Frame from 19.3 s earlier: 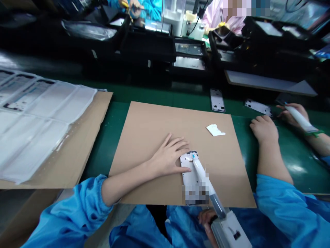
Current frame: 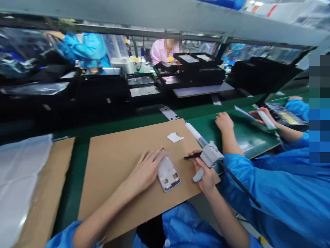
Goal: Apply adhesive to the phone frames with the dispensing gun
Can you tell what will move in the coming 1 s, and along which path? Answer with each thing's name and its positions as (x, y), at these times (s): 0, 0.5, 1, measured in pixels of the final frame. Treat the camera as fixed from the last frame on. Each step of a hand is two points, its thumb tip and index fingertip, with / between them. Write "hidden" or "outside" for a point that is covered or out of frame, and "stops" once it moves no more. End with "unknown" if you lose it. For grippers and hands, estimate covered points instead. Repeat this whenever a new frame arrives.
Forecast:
gray dispensing gun with white tube: (208, 151) (215, 189) (220, 219)
silver phone frame: (166, 170) (175, 179) (175, 182)
left hand: (156, 168)/(165, 156) (175, 179)/(166, 158) (176, 183)/(168, 161)

